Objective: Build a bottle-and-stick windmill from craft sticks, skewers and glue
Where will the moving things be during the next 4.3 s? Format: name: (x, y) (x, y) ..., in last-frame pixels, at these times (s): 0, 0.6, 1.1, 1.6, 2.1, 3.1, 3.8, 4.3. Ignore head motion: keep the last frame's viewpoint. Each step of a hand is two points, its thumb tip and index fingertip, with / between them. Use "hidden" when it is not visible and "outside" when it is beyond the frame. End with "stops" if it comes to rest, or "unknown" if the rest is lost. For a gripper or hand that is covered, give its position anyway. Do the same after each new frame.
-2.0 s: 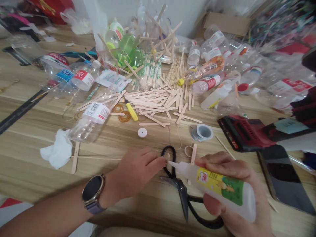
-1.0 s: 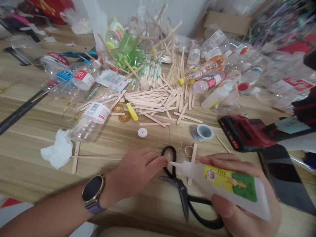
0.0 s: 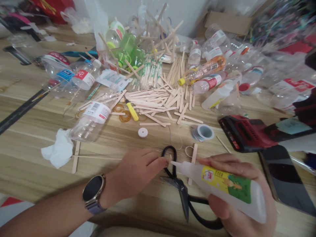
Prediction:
right hand: (204, 203)/(213, 166) (194, 193)/(213, 169) (210, 193)/(215, 165) (208, 194)/(214, 165) (208, 202)/(211, 168) (201, 204)/(212, 169) (200, 208)/(212, 170) (196, 202)/(211, 170)

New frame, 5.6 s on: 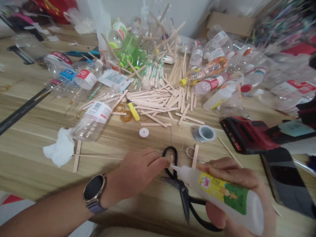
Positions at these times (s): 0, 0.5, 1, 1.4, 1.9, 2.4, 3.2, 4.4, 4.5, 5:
glue bottle with yellow-green label: (220, 193) (221, 194) (221, 194) (222, 196) (223, 197) (226, 195) (221, 179) (224, 196) (224, 197) (224, 205)
right hand: (202, 212)/(212, 171) (206, 214)/(215, 172) (203, 216)/(212, 172) (203, 216)/(213, 173) (203, 211)/(211, 174) (199, 196)/(212, 174) (204, 194)/(213, 166) (200, 210)/(212, 173) (199, 214)/(213, 172) (198, 216)/(212, 175)

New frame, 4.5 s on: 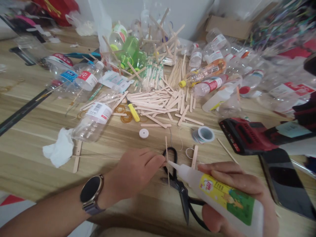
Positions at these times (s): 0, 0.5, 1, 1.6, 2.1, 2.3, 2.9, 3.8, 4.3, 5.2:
glue bottle with yellow-green label: (222, 196) (222, 205) (225, 179) (214, 156) (211, 157) (210, 156) (208, 155) (208, 155) (209, 156) (211, 157)
thin skewer with craft stick blade: (167, 161) (167, 162) (167, 165) (168, 166) (169, 167) (169, 167) (168, 165) (168, 168) stops
left hand: (164, 163)/(162, 163) (163, 163)/(162, 164) (163, 163)/(161, 164) (164, 164)/(163, 166) (164, 165)/(163, 167) (164, 164)/(163, 167) (164, 166)/(162, 168) stops
right hand: (198, 213)/(212, 172) (197, 216)/(210, 175) (210, 193)/(213, 161) (224, 160)/(209, 147) (215, 157)/(205, 148) (214, 156)/(205, 148) (216, 155)/(206, 147) (214, 157)/(204, 149) (216, 158)/(210, 156) (220, 160)/(205, 149)

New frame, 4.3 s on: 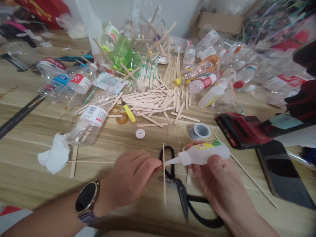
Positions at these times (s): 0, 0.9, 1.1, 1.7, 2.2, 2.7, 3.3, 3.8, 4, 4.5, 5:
thin skewer with craft stick blade: (164, 168) (164, 167) (162, 167) (161, 165) (160, 165) (159, 164) (160, 164) (160, 160) (161, 161) (161, 164) (162, 166)
left hand: (160, 166)/(159, 169) (159, 166)/(159, 169) (157, 165)/(159, 167) (157, 162)/(158, 165) (155, 162)/(157, 164) (154, 161)/(156, 163) (155, 163)/(157, 164) (157, 163)/(157, 165) stops
right hand: (209, 155)/(205, 152) (213, 156)/(200, 146) (213, 159)/(200, 146) (211, 160)/(197, 151) (211, 162)/(199, 153) (206, 161)/(200, 159) (209, 157)/(198, 149) (212, 158)/(202, 158) (213, 159)/(201, 156) (212, 160)/(202, 157) (211, 158)/(199, 145)

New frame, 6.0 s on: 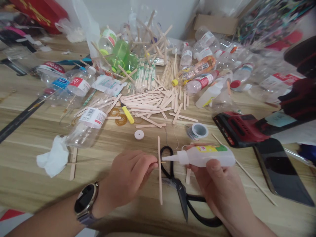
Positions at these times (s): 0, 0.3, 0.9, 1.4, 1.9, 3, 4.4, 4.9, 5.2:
thin skewer with craft stick blade: (160, 165) (160, 165) (160, 166) (159, 163) (159, 160) (156, 162) (156, 157) stops
right hand: (210, 157)/(198, 149) (208, 160)/(197, 149) (205, 164)/(198, 150) (203, 162)/(193, 150) (206, 158)/(195, 148) (205, 156)/(196, 151) (206, 160)/(197, 152) stops

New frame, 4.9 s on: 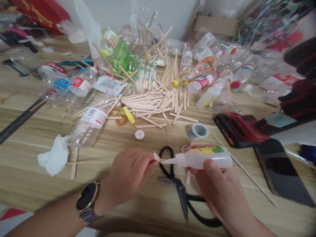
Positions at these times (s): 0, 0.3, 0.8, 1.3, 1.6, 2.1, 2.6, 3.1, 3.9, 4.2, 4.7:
glue bottle with yellow-green label: (203, 158) (202, 158) (202, 158) (202, 157) (203, 156) (203, 156) (207, 158) (202, 157) (197, 153) (197, 149) (241, 121)
right hand: (204, 158)/(197, 152) (204, 159)/(195, 151) (203, 158)/(198, 153) (204, 157)/(196, 152) (208, 157)/(200, 152) (207, 157)/(199, 152) (208, 159)/(199, 149) (206, 158)/(197, 153) (199, 155)/(195, 147) (206, 151)/(195, 145) (233, 129)/(227, 119)

